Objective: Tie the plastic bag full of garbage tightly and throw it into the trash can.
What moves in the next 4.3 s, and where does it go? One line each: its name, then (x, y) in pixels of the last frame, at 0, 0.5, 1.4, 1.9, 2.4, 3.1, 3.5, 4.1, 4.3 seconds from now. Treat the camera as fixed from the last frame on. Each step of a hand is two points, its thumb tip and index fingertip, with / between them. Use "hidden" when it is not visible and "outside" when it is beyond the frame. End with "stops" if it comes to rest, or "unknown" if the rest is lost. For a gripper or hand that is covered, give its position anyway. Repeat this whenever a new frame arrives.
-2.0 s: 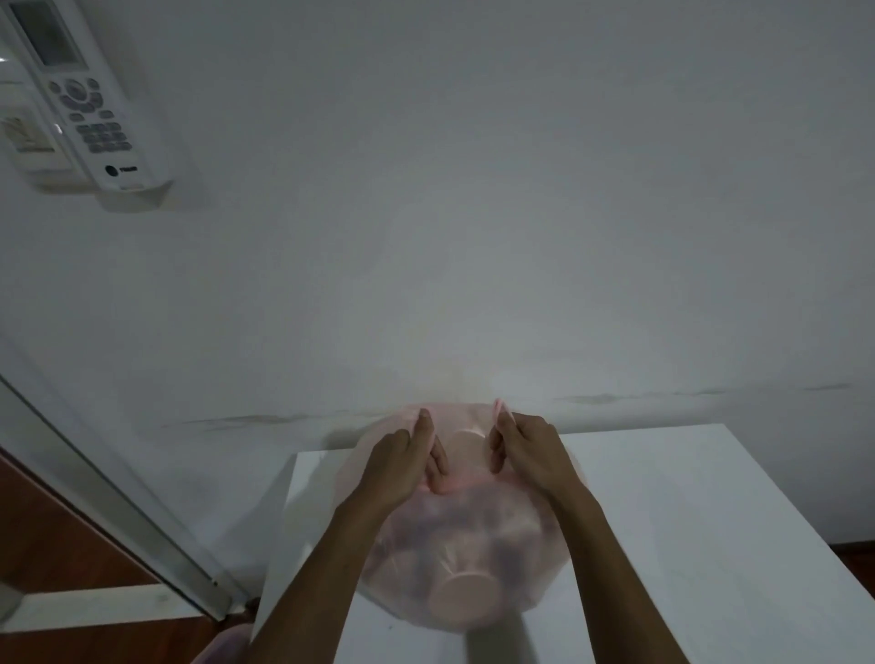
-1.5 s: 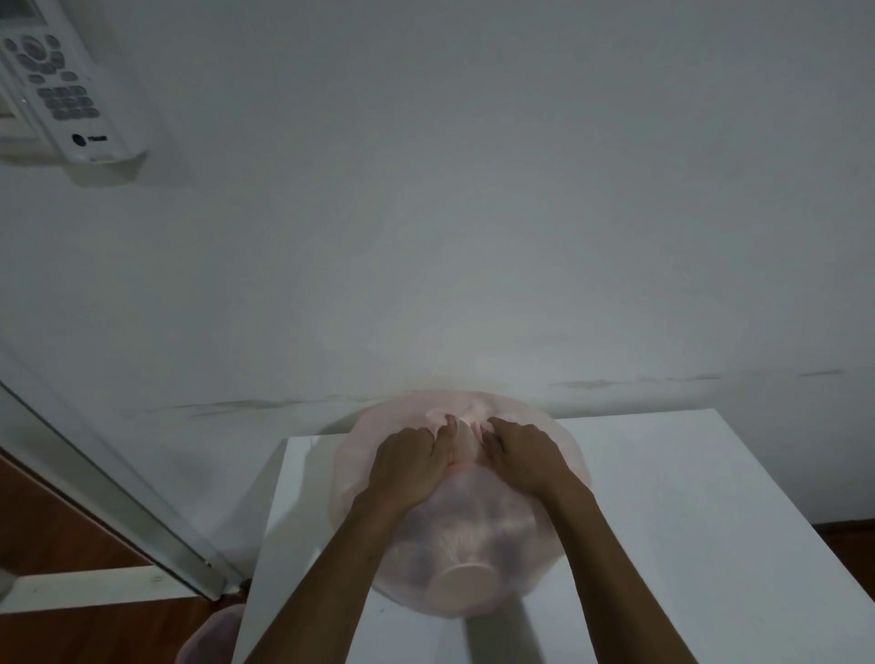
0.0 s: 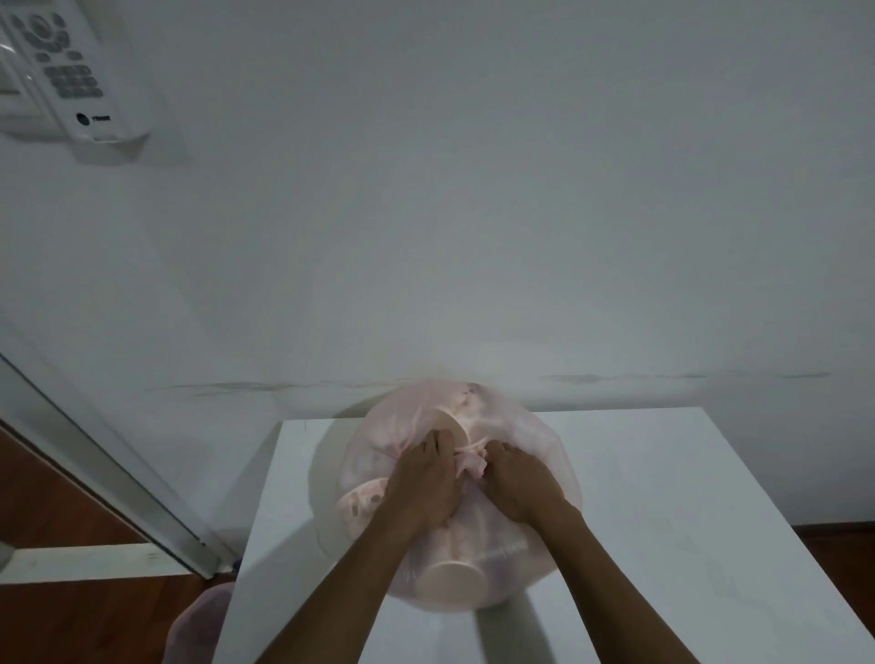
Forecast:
pink plastic bag of garbage: (461, 498) (453, 492) (449, 498) (443, 506) (436, 506) (450, 505) (446, 506) stops
left hand: (461, 462)/(451, 445) (386, 347)/(402, 398) (408, 383)/(446, 392) (432, 391)/(423, 427) (418, 412)/(422, 430) (457, 440)/(451, 452) (443, 419)/(436, 411) (431, 435)/(446, 411) (462, 420)/(467, 424)
right hand: (473, 462)/(482, 462) (546, 348)/(526, 386) (504, 379)/(477, 394) (481, 380)/(459, 414) (438, 414)/(437, 436) (450, 433)/(453, 426) (464, 421)/(467, 425) (450, 436)/(446, 454) (465, 413)/(447, 441)

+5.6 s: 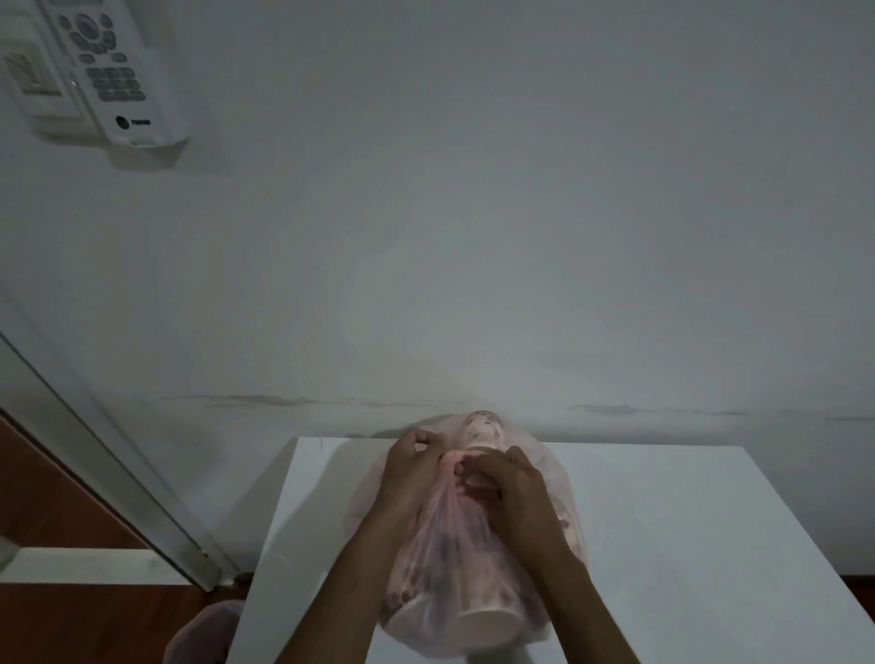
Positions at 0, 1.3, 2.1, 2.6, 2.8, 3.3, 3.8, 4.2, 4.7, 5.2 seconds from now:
pink plastic bag of garbage: (466, 537) (474, 538) (484, 526) (480, 516) (477, 520) (246, 621) outside (60, 643) (165, 661) outside
left hand: (443, 435)/(446, 447) (450, 446)/(444, 433) (413, 453)/(422, 446) (415, 453)/(402, 448) (417, 474)/(392, 470) (144, 642)/(100, 643) outside outside (141, 648)/(126, 636) outside/(188, 648)
right hand: (473, 488)/(458, 470) (537, 438)/(519, 439) (565, 464)/(552, 462) (587, 459)/(575, 448) (539, 476)/(533, 468) (302, 535)/(314, 513) (39, 548)/(89, 525) (101, 583)/(156, 570) (208, 616)/(236, 617) (219, 648)/(248, 635)

